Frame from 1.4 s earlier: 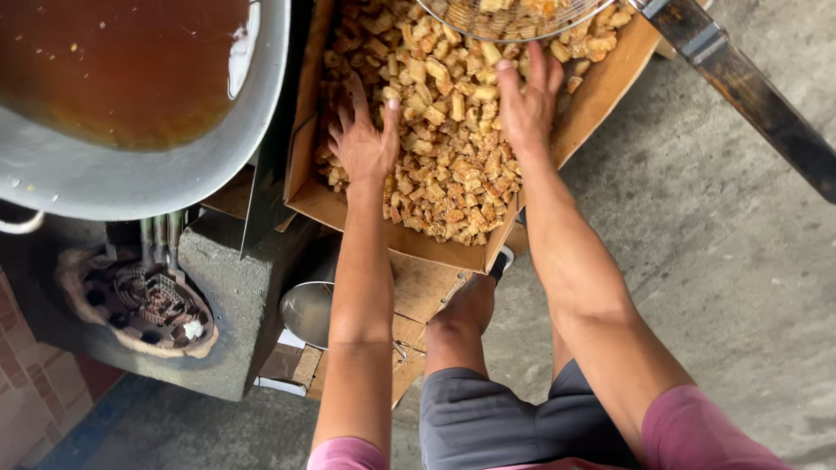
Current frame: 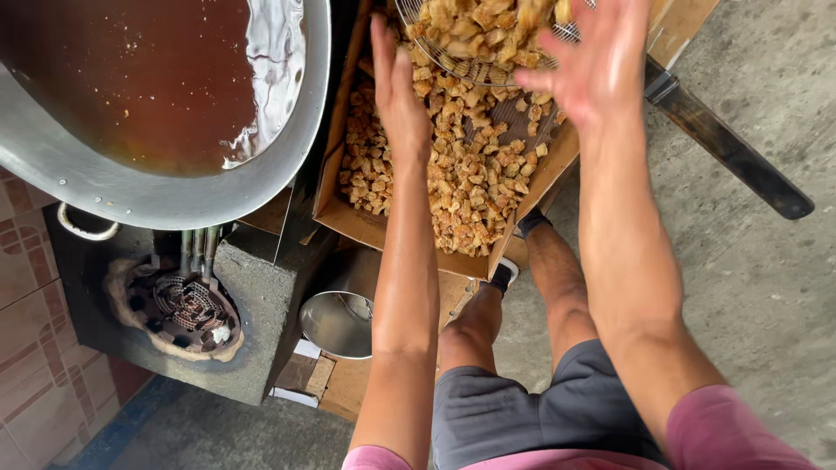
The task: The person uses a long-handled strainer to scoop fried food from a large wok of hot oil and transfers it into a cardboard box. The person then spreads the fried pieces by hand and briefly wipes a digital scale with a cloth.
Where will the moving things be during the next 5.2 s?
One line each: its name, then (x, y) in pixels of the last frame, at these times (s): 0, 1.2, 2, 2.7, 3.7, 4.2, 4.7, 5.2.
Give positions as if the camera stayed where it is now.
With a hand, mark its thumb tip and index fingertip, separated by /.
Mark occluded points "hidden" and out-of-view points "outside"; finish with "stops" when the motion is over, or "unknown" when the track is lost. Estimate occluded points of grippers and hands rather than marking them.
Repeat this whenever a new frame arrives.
fine mesh strainer with wire handle: (345, 317) (345, 317) (345, 317) (345, 317) (345, 317) (345, 317) (345, 317) (329, 295)
handful of golden fried pieces: hidden (432, 142) (511, 23) hidden hidden hidden hidden hidden
handful of golden fried pieces: hidden hidden hidden (458, 83) outside hidden hidden hidden
left hand: (407, 50)/(370, 18) (453, 161)/(405, 150) outside (423, 38)/(390, 13) outside (453, 6)/(486, 0) (379, 274)/(374, 259) (415, 325)/(399, 325)
right hand: outside (449, 139)/(450, 124) outside (504, 52)/(521, 45) outside (503, 74)/(486, 9) (407, 238)/(405, 211) (388, 263)/(399, 258)

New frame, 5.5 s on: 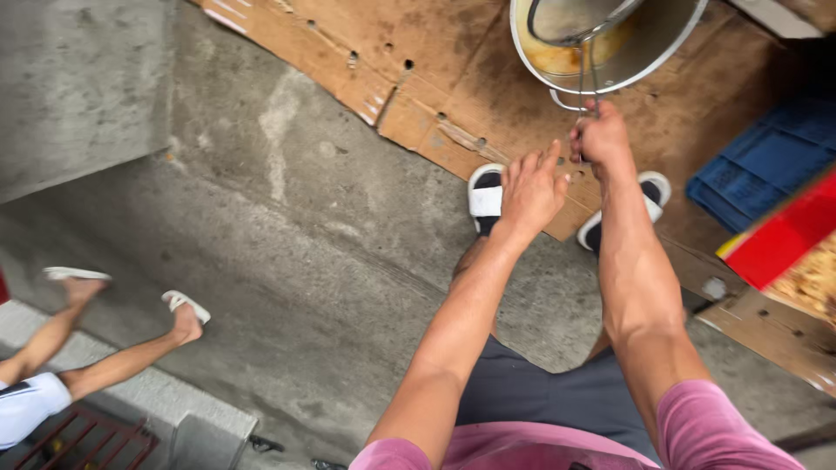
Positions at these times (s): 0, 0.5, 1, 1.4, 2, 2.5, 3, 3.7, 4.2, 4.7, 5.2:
fine mesh strainer with wire handle: (584, 16) (587, 50) (651, 40) outside hidden hidden hidden hidden hidden hidden hidden
left hand: (566, 179)/(555, 141) (586, 181)/(574, 142) (621, 183)/(612, 131) outside outside outside unknown
right hand: (575, 125)/(581, 105) (654, 172)/(660, 130) (663, 222)/(665, 177) outside/(831, 249) outside outside outside outside outside outside outside

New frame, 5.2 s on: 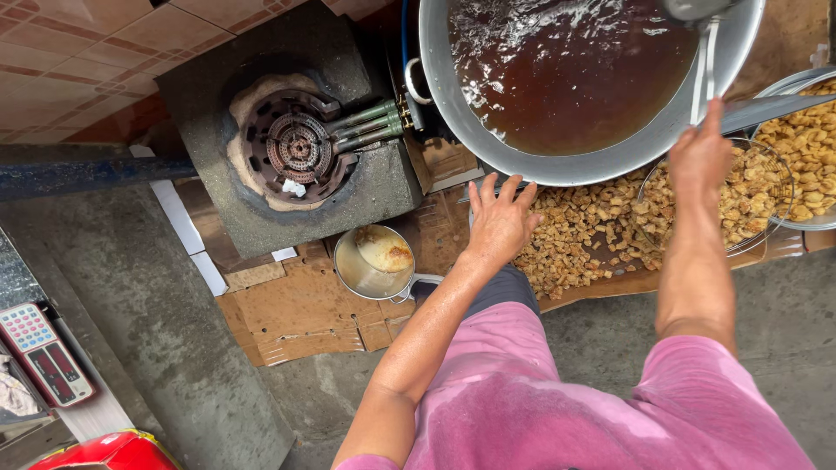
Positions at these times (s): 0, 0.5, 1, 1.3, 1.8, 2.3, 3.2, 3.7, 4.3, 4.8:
fine mesh strainer with wire handle: (703, 13) (641, 27) (528, 26) (507, 28) (640, 33) (683, 87) (512, 41) (593, 23) (687, 53) (583, 39)
left hand: (539, 219)/(531, 184) (549, 212)/(542, 177) (525, 217)/(513, 183) (528, 223)/(517, 190) (563, 215)/(567, 168) (565, 219)/(572, 162) (526, 221)/(521, 168) (536, 214)/(535, 167) (556, 222)/(553, 177) (540, 218)/(529, 176)
right hand: (692, 135)/(715, 104) (639, 111)/(659, 79) (546, 124)/(558, 99) (519, 151)/(534, 126) (643, 149)/(670, 123) (678, 168)/(691, 141) (512, 164)/(524, 142) (588, 154)/(611, 130) (676, 133)/(701, 101) (580, 137)/(591, 112)

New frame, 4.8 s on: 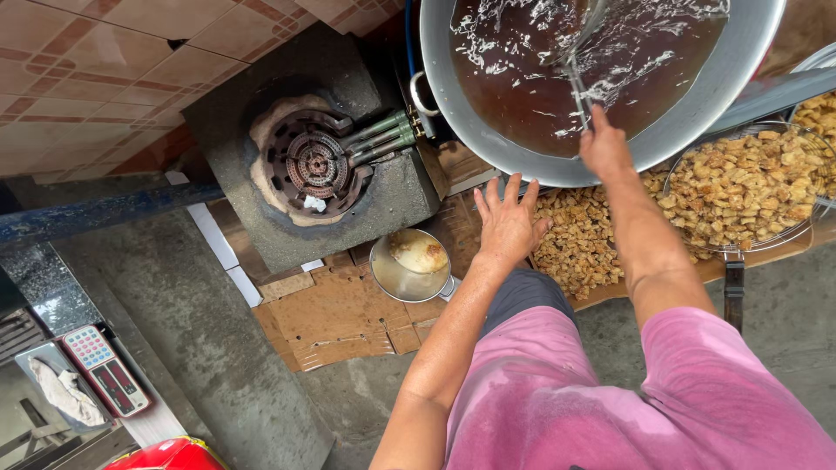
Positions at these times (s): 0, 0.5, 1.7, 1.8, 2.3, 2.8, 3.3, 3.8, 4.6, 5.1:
fine mesh strainer with wire handle: (583, 37) (503, 41) (656, 64) (635, 73) (525, 69) (517, 70) (537, 68) (549, 76) (406, 270) (423, 305)
left hand: (548, 224)/(534, 182) (547, 227)/(532, 182) (550, 234)/(541, 191) (549, 236)/(538, 194) (547, 233)/(538, 189) (548, 236)/(538, 193) (549, 238)/(537, 198) (552, 252)/(535, 214) (489, 385)/(457, 367) (474, 420)/(440, 413)
right hand: (587, 136)/(597, 110) (517, 169)/(524, 153) (646, 181)/(658, 157) (628, 186)/(640, 162) (545, 190)/(556, 165) (552, 195)/(561, 166) (572, 200)/(584, 172) (589, 206)/(599, 177) (495, 335)/(488, 309) (462, 333)/(463, 327)

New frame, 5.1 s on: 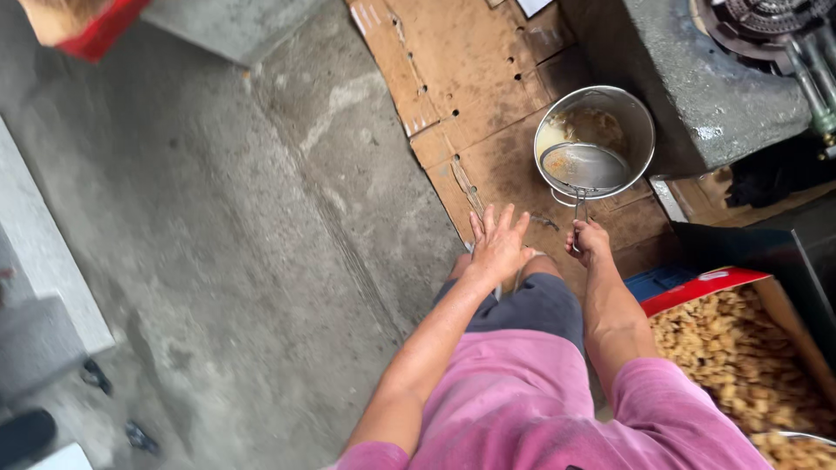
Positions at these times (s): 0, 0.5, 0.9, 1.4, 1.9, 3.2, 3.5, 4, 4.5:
fine mesh strainer with wire handle: (584, 168) (537, 109) stops
left hand: (530, 255)/(524, 213) (504, 185)/(491, 139) (459, 96)/(439, 54) outside outside outside (401, 15)/outside (400, 19)/outside (403, 26)/outside
right hand: (570, 219)/(571, 219) (592, 151)/(612, 143) (490, 35)/(508, 14) outside outside outside outside outside outside

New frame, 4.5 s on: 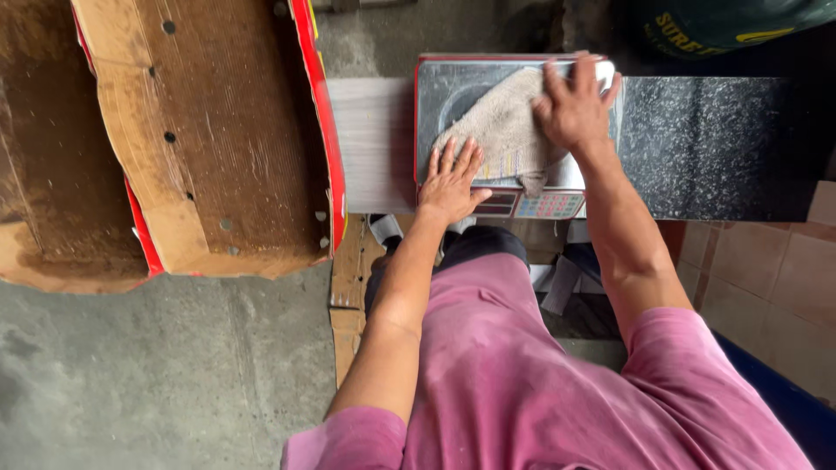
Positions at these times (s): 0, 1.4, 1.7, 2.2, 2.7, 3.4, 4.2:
beige cloth rag: (507, 128) (513, 118) (481, 66) outside outside hidden hidden
left hand: (490, 192)/(479, 146) (497, 192)/(489, 137) (459, 121)/(457, 76) (546, 48)/(567, 28) (527, 207)/(545, 202) (358, 426)/(360, 417) outside
right hand: (534, 88)/(551, 60) (545, 95)/(557, 58) (556, 43)/(588, 23) (588, 124)/(605, 127) (466, 296)/(467, 305) (244, 443)/(234, 444) outside

